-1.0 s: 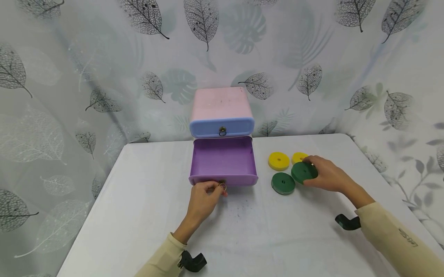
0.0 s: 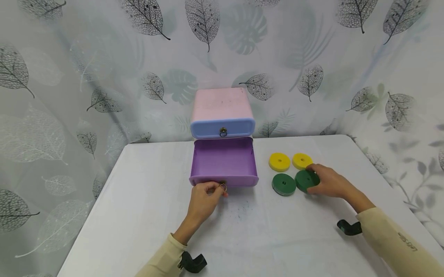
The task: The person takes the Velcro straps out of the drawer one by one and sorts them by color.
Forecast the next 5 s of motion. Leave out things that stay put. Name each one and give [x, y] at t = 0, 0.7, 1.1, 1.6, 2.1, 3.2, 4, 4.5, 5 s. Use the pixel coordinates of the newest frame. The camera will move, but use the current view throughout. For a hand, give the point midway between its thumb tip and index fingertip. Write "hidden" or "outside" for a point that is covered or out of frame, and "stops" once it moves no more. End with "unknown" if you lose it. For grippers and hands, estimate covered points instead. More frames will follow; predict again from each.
light purple drawer: [224, 163] [224, 163] [225, 161] [224, 159] [225, 154] [225, 144] stops
left hand: [227, 190] [228, 190] [228, 186] [228, 180] [229, 169] [229, 151] [227, 166] [229, 166] [229, 173]
right hand: [309, 180] [306, 180] [303, 170] [290, 166] [279, 168] [260, 174] [259, 177] [255, 173] [251, 167]

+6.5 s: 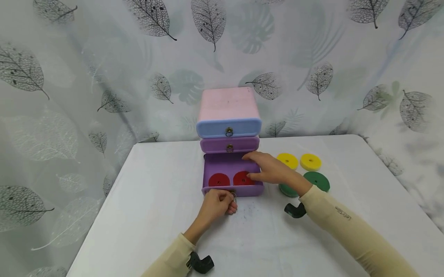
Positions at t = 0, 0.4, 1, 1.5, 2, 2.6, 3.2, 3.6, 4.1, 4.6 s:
red Velcro strap roll: [243, 179] [243, 179] [243, 179] [243, 179] [245, 186] [245, 186] [246, 183] [248, 179] [254, 175] [264, 173]
right hand: [247, 167] [248, 170] [247, 180] [248, 187] [246, 190] [245, 190] [245, 185] [248, 179] [255, 176] [265, 174]

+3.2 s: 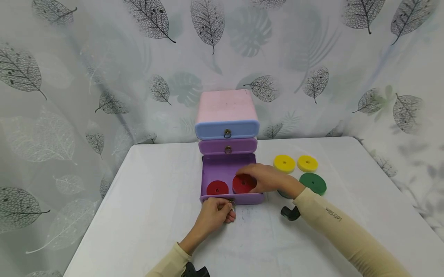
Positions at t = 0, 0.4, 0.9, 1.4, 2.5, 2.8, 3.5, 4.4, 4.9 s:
red Velcro strap roll: [244, 184] [247, 179] [253, 176] [263, 174] [287, 178] [291, 183] [296, 194] [298, 206] [297, 211]
right hand: [244, 186] [246, 180] [253, 177] [263, 175] [287, 179] [291, 184] [297, 195] [297, 210] [296, 215]

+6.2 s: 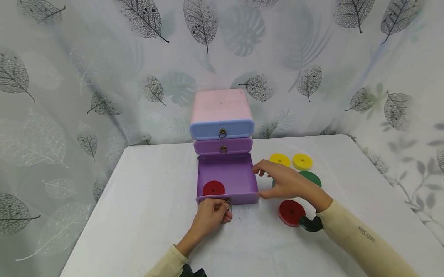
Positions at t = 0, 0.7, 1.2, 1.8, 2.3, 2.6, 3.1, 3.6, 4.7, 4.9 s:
red Velcro strap roll: [213, 189] [213, 189] [213, 189] [213, 189] [214, 189] [215, 188] [218, 185] [222, 179] [240, 172] [245, 170]
right hand: [256, 183] [232, 178] [222, 183] [217, 188] [215, 190] [216, 190] [219, 186] [224, 179] [242, 172] [246, 170]

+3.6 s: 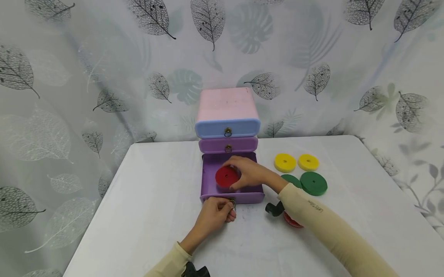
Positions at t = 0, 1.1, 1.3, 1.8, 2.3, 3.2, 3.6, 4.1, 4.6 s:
red Velcro strap roll: [227, 177] [245, 170] [250, 168] [262, 167] [275, 170] [295, 177] [301, 181] [309, 190] [318, 198]
right hand: [228, 178] [246, 171] [251, 169] [263, 168] [276, 171] [296, 177] [303, 181] [311, 191] [320, 199]

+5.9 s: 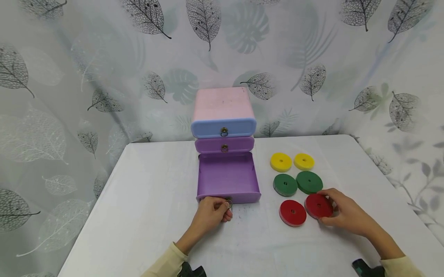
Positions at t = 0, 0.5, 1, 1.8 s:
purple drawer: [228, 178] [228, 178] [227, 174] [227, 167]
left hand: [233, 207] [232, 206] [232, 199] [230, 184]
right hand: [319, 208] [319, 207] [317, 189] [293, 173]

